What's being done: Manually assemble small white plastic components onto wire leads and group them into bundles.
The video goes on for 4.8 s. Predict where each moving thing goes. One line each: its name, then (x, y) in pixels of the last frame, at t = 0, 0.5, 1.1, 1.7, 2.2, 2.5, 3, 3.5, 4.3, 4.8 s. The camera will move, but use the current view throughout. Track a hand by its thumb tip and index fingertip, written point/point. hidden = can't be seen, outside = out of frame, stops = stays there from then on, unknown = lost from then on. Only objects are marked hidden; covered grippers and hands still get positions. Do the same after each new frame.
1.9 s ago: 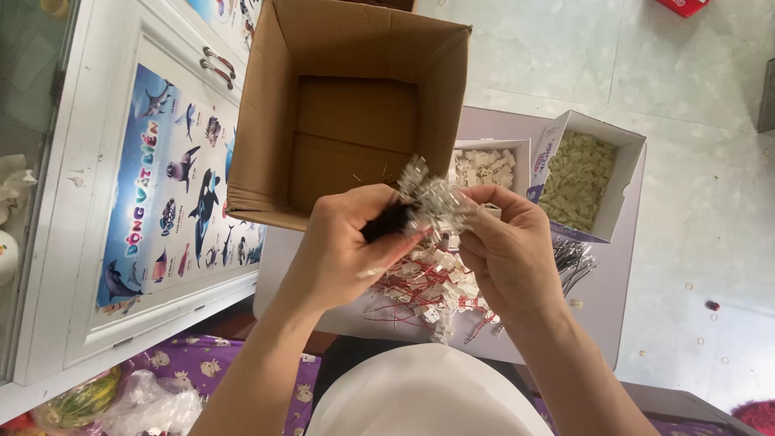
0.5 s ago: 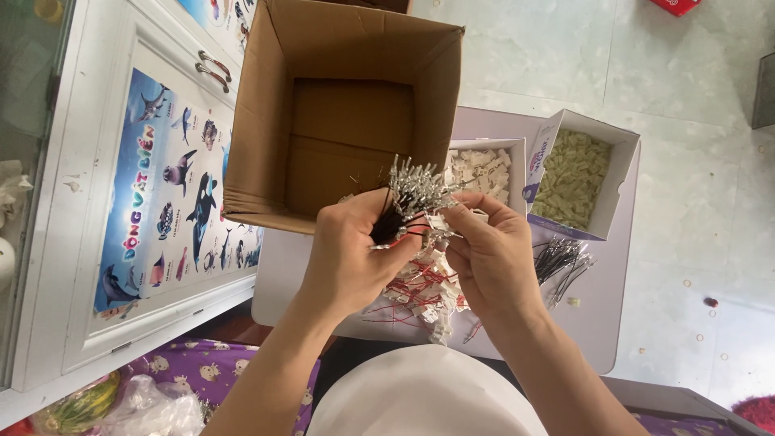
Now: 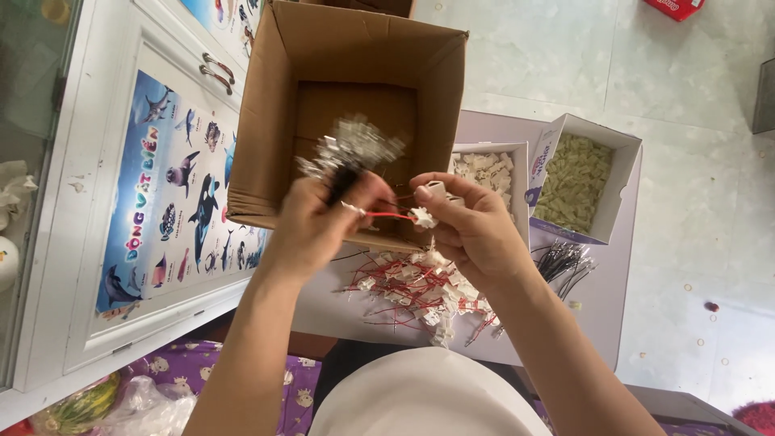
bundle of black wires with metal terminals: (345, 173) (312, 160) (384, 203) (393, 209) (396, 209) (399, 210) (394, 204) (384, 201) (395, 205) (402, 209)
white connector with red wire: (421, 218) (399, 222) hidden hidden hidden hidden hidden hidden hidden hidden
left hand: (372, 184)/(383, 206) (341, 172)/(346, 182) (423, 228)/(418, 224) (424, 232)/(423, 229) (428, 229)/(425, 236) (431, 230)/(427, 239) (427, 222)/(426, 235) (415, 215)/(415, 231) (426, 219)/(424, 237) (433, 220)/(427, 235)
right hand: (428, 193)/(417, 185) (428, 166)/(436, 181) (468, 205)/(452, 191) (492, 195)/(471, 207) (492, 187)/(475, 199) (483, 189)/(470, 198) (476, 195)/(465, 202) stops

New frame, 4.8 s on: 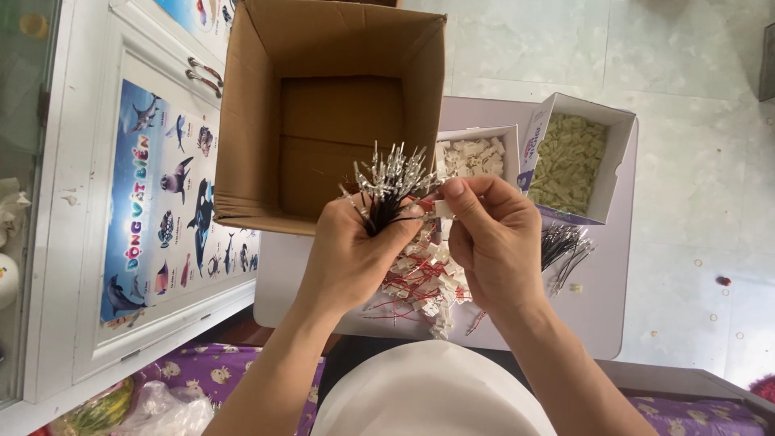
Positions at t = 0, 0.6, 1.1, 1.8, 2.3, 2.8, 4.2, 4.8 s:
bundle of black wires with metal terminals: (384, 206) (394, 209) (325, 174) (379, 232) (380, 212) (418, 231) (405, 217) (399, 226)
white connector with red wire: (443, 208) (446, 214) (420, 193) (375, 170) hidden hidden hidden hidden
left hand: (415, 215)/(411, 230) (430, 217)/(428, 227) (352, 169)/(360, 180) (405, 234)/(417, 252) (401, 208)/(418, 241) (447, 240)/(434, 253) (441, 230)/(441, 240) (432, 240)/(424, 248)
right hand: (461, 184)/(447, 193) (466, 193)/(454, 203) (437, 171)/(419, 179) (410, 145)/(390, 152) (457, 224)/(421, 208) (490, 216)/(473, 219) (492, 229)/(468, 215) (458, 235)/(446, 225)

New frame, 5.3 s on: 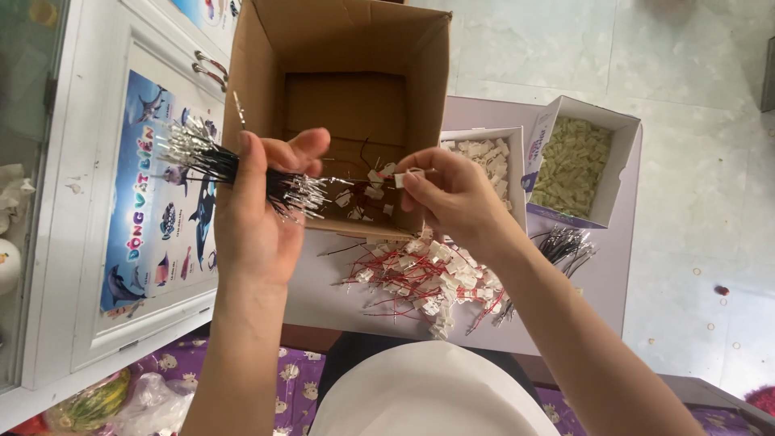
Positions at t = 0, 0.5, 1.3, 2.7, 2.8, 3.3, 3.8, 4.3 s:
bundle of black wires with metal terminals: (236, 170) (255, 164) (244, 163) (412, 205) (410, 206) (437, 216) (453, 224) (465, 226)
white connector with red wire: (404, 179) (391, 183) (415, 192) hidden hidden hidden hidden hidden
left hand: (247, 137)/(293, 162) (251, 141)/(294, 150) (227, 139)/(266, 163) (442, 223)/(450, 232) (441, 223)/(448, 232) (457, 228)/(457, 239) (473, 243)/(482, 250) (470, 252)/(486, 256)
right hand: (404, 175)/(396, 174) (398, 184)/(394, 176) (421, 182)/(411, 184) (500, 271)/(488, 247) (501, 272)/(491, 249) (541, 260)/(528, 242) (501, 249)/(496, 235) (494, 247)/(496, 227)

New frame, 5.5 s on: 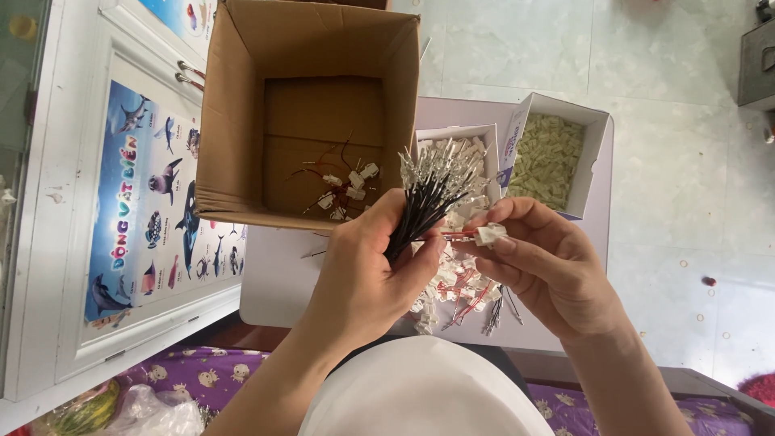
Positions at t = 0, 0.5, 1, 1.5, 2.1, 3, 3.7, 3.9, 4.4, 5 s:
bundle of black wires with metal terminals: (419, 212) (410, 210) (209, 167) (338, 177) (398, 210) (438, 239) (208, 150) (240, 145) (374, 191) (427, 220)
white connector with red wire: (490, 235) (459, 236) (418, 189) hidden hidden hidden hidden hidden hidden hidden
white connector with red wire: hidden hidden hidden hidden (524, 251) (474, 251) (386, 188) (347, 150) stops
left hand: (439, 239)/(429, 231) (435, 236)/(421, 231) (237, 148)/(265, 156) (374, 185)/(374, 189) (433, 235)/(429, 238) (445, 253)/(436, 256) (228, 133)/(265, 141) (263, 152)/(296, 142) (409, 210)/(411, 215) (460, 244)/(454, 246)
right hand: (502, 239)/(493, 216) (474, 240)/(458, 219) (417, 193)/(407, 174) (479, 272)/(482, 254) (530, 250)/(519, 245) (492, 246)/(478, 239) (412, 186)/(401, 164) (464, 236)/(458, 231) (448, 253)/(456, 248) (529, 237)/(521, 222)

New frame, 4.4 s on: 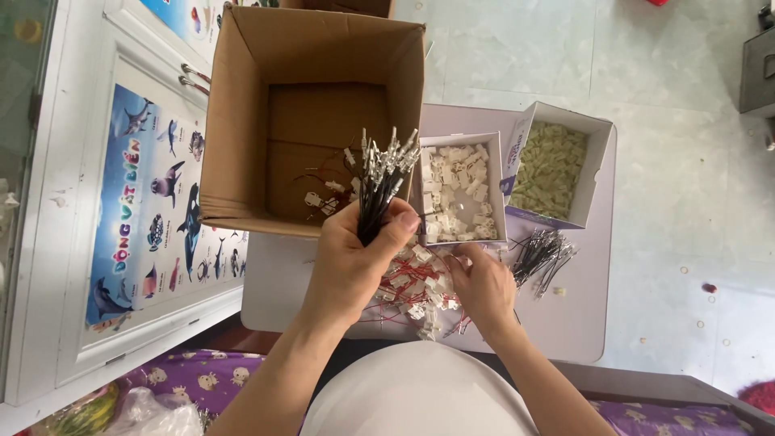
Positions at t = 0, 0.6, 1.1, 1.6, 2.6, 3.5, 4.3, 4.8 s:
bundle of black wires with metal terminals: (375, 200) (427, 229) (431, 226) (436, 232) (434, 227) (311, 184) (357, 207) (403, 228)
white connector with red wire: hidden (519, 244) (518, 244) (498, 239) (478, 239) (402, 222) (385, 185) (375, 162)
left hand: (410, 219)/(411, 223) (460, 253)/(454, 255) (458, 252)/(458, 242) (468, 247)/(445, 264) (457, 240)/(445, 251) (324, 195)/(346, 220) (394, 227)/(403, 225) (442, 246)/(444, 244)
right hand: (448, 259)/(456, 254) (528, 245)/(520, 230) (531, 247)/(524, 227) (509, 243)/(509, 227) (488, 243)/(488, 229) (415, 213)/(419, 197) (459, 261)/(486, 260) (498, 254)/(491, 247)

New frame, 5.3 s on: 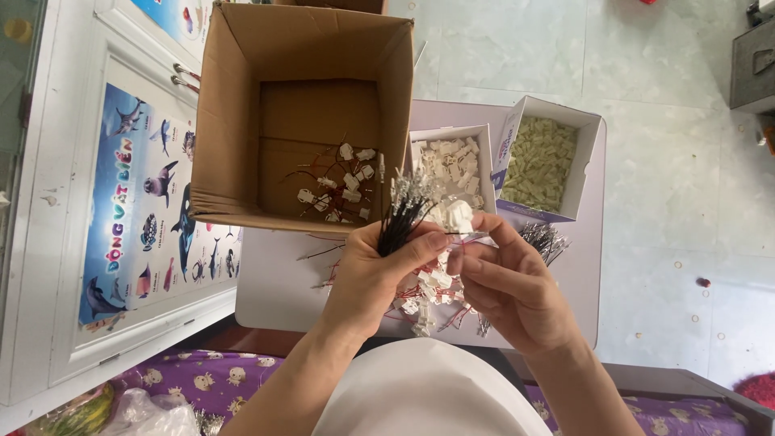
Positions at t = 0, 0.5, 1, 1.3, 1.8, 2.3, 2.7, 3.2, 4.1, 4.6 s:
bundle of black wires with metal terminals: (398, 225) (391, 223) (401, 232) (414, 238) (408, 229) (409, 229) (344, 197) (319, 186) (424, 242) (439, 250)
white connector with red wire: (458, 218) (458, 240) (472, 232) (472, 230) (464, 227) (451, 225) (444, 206) (402, 185) (333, 150) (333, 150)
white connector with red wire: hidden hidden hidden hidden hidden hidden hidden hidden (505, 255) (485, 250)
left hand: (433, 241)/(440, 236) (427, 240)/(433, 234) (424, 243)/(413, 265) (432, 247)/(424, 254) (429, 237)/(424, 252) (432, 234)/(431, 237) (363, 205)/(386, 211) (329, 193)/(339, 196) (457, 258)/(455, 257) (451, 260)/(444, 261)
right hand: (474, 263)/(466, 226) (473, 250)/(455, 220) (499, 217)/(487, 222) (500, 217)/(494, 221) (493, 214)/(484, 219) (479, 221)/(474, 220) (464, 199)/(459, 200) (519, 232)/(516, 222) (520, 246)/(502, 246) (499, 249)/(485, 241)

